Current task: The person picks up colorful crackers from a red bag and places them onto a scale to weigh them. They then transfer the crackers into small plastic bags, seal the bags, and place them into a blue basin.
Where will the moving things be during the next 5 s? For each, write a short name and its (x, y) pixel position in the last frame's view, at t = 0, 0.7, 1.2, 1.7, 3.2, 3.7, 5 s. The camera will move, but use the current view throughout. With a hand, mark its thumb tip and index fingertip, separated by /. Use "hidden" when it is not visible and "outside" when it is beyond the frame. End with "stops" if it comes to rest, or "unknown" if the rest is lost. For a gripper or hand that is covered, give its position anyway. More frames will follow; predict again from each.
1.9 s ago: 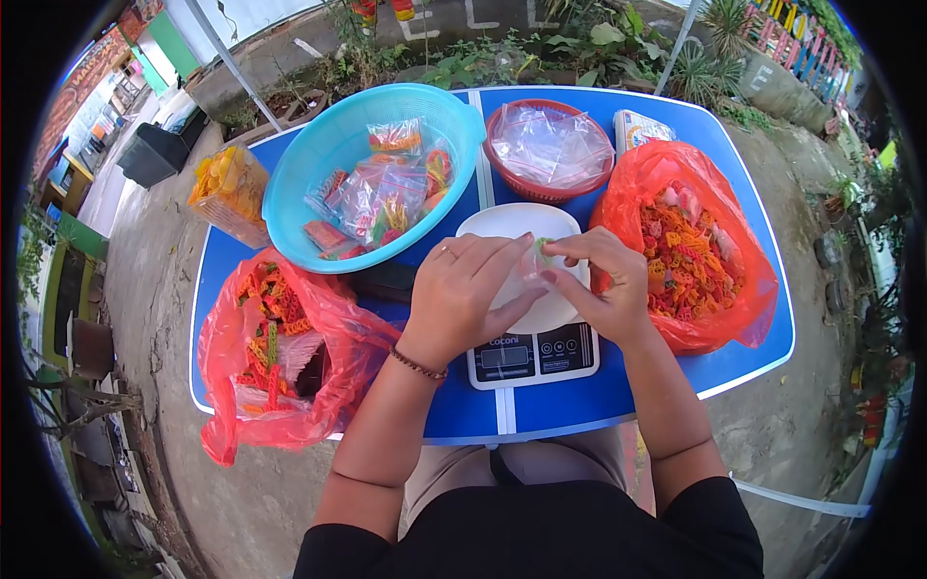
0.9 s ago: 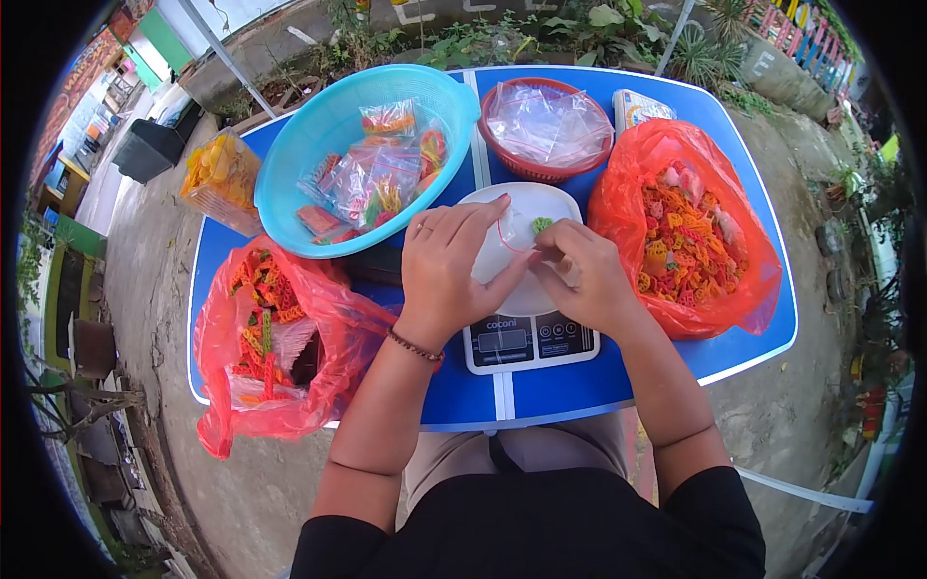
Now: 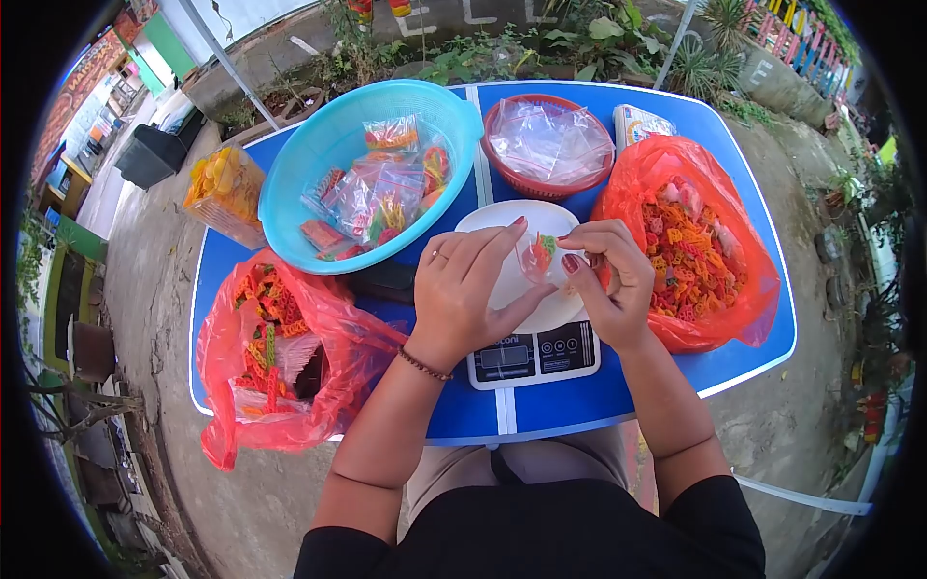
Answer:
small clear zip bag: (521, 266) (532, 280) (498, 275) (513, 261) (519, 270) (534, 247) (550, 279)
green lattice cracker: (547, 243) (547, 243) (547, 243) (543, 252) hidden (525, 263) (554, 285)
orange lattice cracker: (539, 258) (527, 283) hidden hidden hidden (543, 257) (561, 288)
left hand: (536, 284)/(521, 228) (546, 293)/(538, 235) (542, 302)/(489, 219) (539, 278)/(511, 220) (542, 285)/(523, 226) (537, 286)/(528, 239) (529, 264)/(522, 259)
right hand: (569, 264)/(563, 245) (562, 268)/(568, 250) (561, 262)/(558, 241) (560, 256)/(556, 246) (549, 270)/(546, 260) (573, 256)/(572, 246) (574, 262)/(577, 259)

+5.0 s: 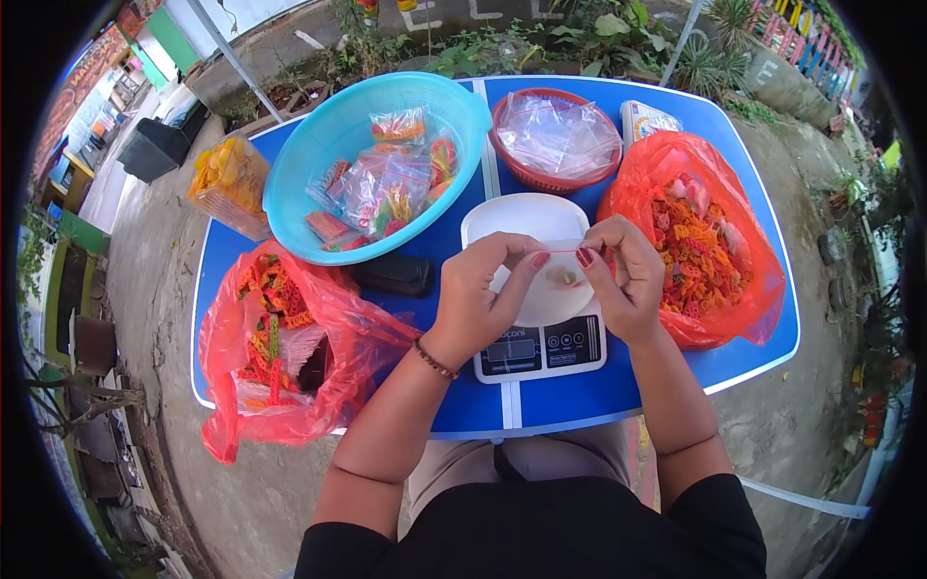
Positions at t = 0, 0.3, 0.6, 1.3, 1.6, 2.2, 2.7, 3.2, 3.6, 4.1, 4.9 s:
small clear zip bag: (558, 272) (552, 278) (558, 288) (549, 284) (563, 254) (548, 205) (426, 168) (430, 162) stops
small clear zip bag: hidden hidden hidden hidden hidden hidden hidden hidden (545, 148) (548, 152) (543, 290)
green lattice cracker: (565, 276) (552, 284) (553, 280) (555, 272) (555, 269) (488, 222) (435, 188) hidden hidden hidden hidden
orange lattice cracker: (569, 281) (554, 291) (551, 291) (546, 292) (556, 279) hidden hidden hidden hidden hidden hidden
left hand: (538, 256)/(531, 251) (535, 261)/(530, 257) (547, 275)/(544, 269) (536, 264)/(537, 259) (544, 274)/(530, 224) (504, 253)/(516, 214) (425, 207)/(394, 166) (478, 229)/(480, 193) (523, 213)/(532, 172) (545, 200)/(533, 138) (545, 284)/(540, 267)
right hand: (582, 255)/(586, 252) (580, 259)/(584, 263) (574, 278)/(577, 272) (562, 270)/(581, 267) (594, 237)/(600, 248) (552, 260)/(544, 219) (452, 209)/(422, 164) (519, 206)/(499, 179) (558, 198)/(550, 162) (583, 183)/(574, 171) (579, 304)/(566, 291)

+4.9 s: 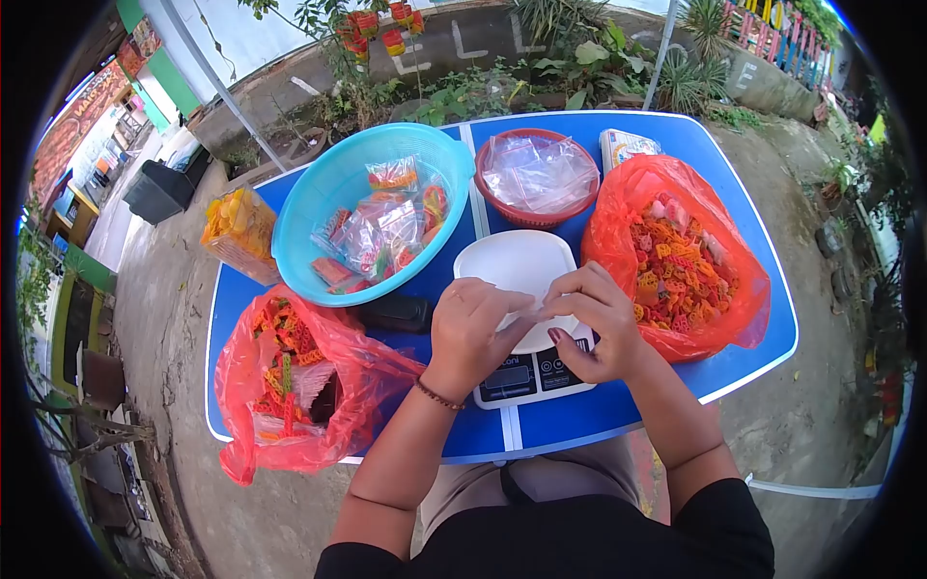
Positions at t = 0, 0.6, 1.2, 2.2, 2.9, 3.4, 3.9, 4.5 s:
small clear zip bag: (527, 318) (532, 327) (675, 264) (630, 226) (630, 223) (522, 231) (501, 251) (513, 253)
yellow lattice cracker: hidden hidden hidden hidden hidden (608, 257) (531, 265) (536, 293)
left hand: (530, 312)/(523, 298) (557, 340)/(552, 279) (682, 291)/(677, 235) (650, 225)/(634, 222) (647, 226)/(634, 206) (552, 255)/(532, 206) (512, 271)/(500, 236) (519, 270)/(503, 235)
right hand: (561, 328)/(546, 317) (570, 334)/(557, 330) (662, 263)/(656, 252) (640, 278)/(633, 260) (637, 263)/(641, 257) (607, 276)/(608, 266) (540, 284)/(534, 276) (551, 299)/(548, 291)

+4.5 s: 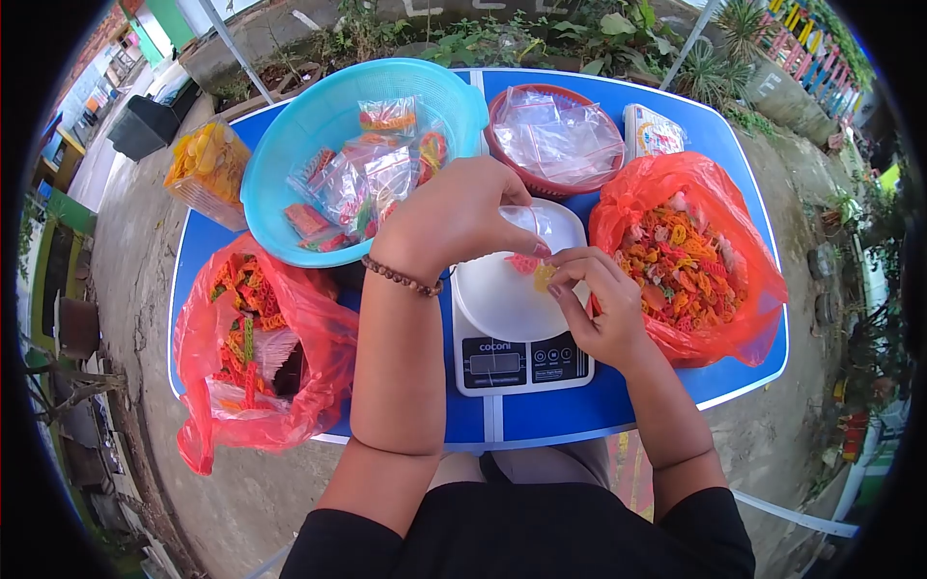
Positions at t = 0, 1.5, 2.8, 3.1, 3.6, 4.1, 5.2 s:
small clear zip bag: (524, 226) (637, 250) (630, 250) (631, 251) (629, 251) (580, 243) (568, 221)
yellow lattice cracker: (545, 276) hidden hidden hidden hidden (552, 299) (552, 299)
orange lattice cracker: hidden hidden hidden hidden (691, 249) (630, 250) (556, 272)
left hand: (530, 249)/(514, 202) (646, 278)/(644, 229) (642, 278)/(633, 229) (643, 281)/(635, 232) (643, 281)/(633, 230) (599, 275)/(596, 218) (576, 254)/(583, 183)
right hand: (559, 285)/(560, 277) (675, 282)/(670, 261) (680, 274)/(681, 263) (679, 274)/(680, 265) (683, 248)/(687, 236) (639, 262)/(644, 255) (591, 283)/(591, 276)

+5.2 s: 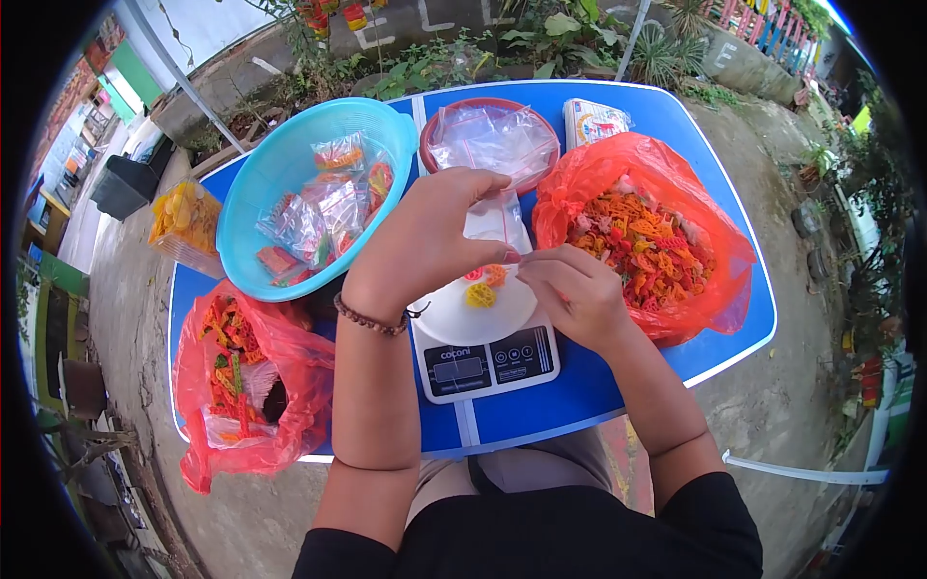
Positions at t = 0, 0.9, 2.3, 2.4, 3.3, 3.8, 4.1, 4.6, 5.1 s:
small clear zip bag: (492, 223) (444, 279) (450, 283) (453, 289) (452, 272) (424, 262) (445, 287) (457, 304) (475, 291)
pink-red lattice cracker: (474, 274) hidden (473, 267) (469, 276) (438, 297) (422, 309) hidden hidden hidden
orange lattice cracker: (494, 274) hidden hidden hidden hidden (500, 271) (510, 256) (483, 283) (472, 297)
left hand: (504, 253)/(502, 185) (447, 287)/(434, 245) (463, 293)/(440, 249) (469, 298)/(446, 252) (456, 294)/(456, 261) (420, 265)/(433, 247) (457, 294)/(454, 283) (468, 302)/(473, 288) (468, 308)/(474, 275)
right hand: (531, 279)/(528, 272) (477, 297)/(467, 273) (492, 278)/(495, 263) (487, 287)/(490, 273) (495, 283)/(482, 268) (505, 278)/(503, 265) (510, 273)/(520, 254) (490, 299)/(491, 282) (497, 311)/(482, 279)

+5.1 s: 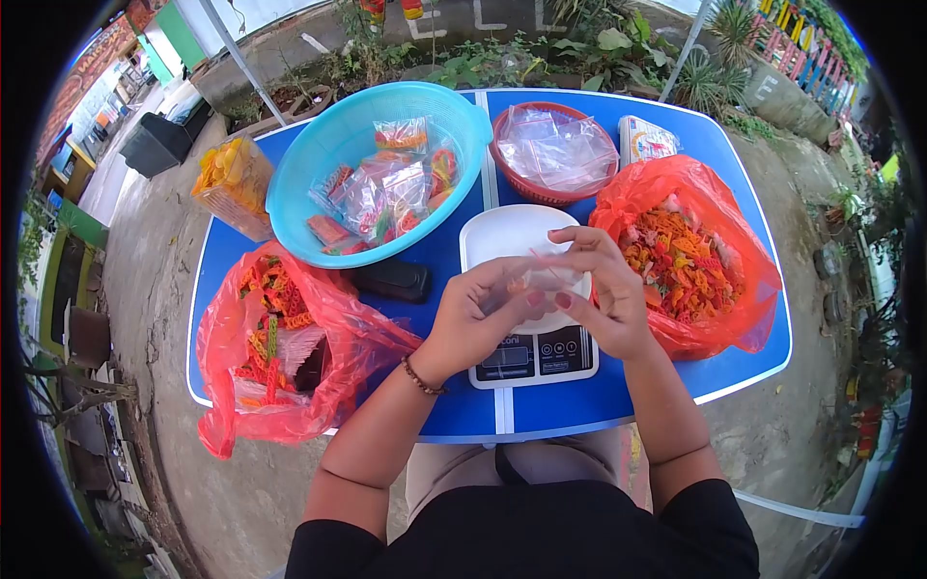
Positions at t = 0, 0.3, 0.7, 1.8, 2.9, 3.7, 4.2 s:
small clear zip bag: (542, 281) (498, 253) (505, 276) (520, 288) (526, 291) (543, 301) (546, 305)
pink-red lattice cracker: hidden (496, 297) (497, 310) hidden (505, 323) (537, 321) hidden
yellow lattice cracker: (556, 286) (556, 285) (569, 252) (543, 282) (534, 301) (547, 301) (552, 305)
orange lattice cracker: (536, 287) (495, 265) hidden hidden hidden (526, 308) hidden
left hand: (533, 296)/(540, 266) (508, 273)/(505, 229) (515, 280)/(515, 258) (533, 295)/(530, 272) (523, 284)/(525, 276) (527, 283)/(527, 274) (534, 295)/(531, 290)
right hand: (560, 302)/(553, 270) (564, 294)/(560, 269) (575, 266)/(582, 250) (556, 299)/(559, 284) (547, 298)/(552, 287) (568, 280)/(572, 276) (567, 296)/(571, 293)

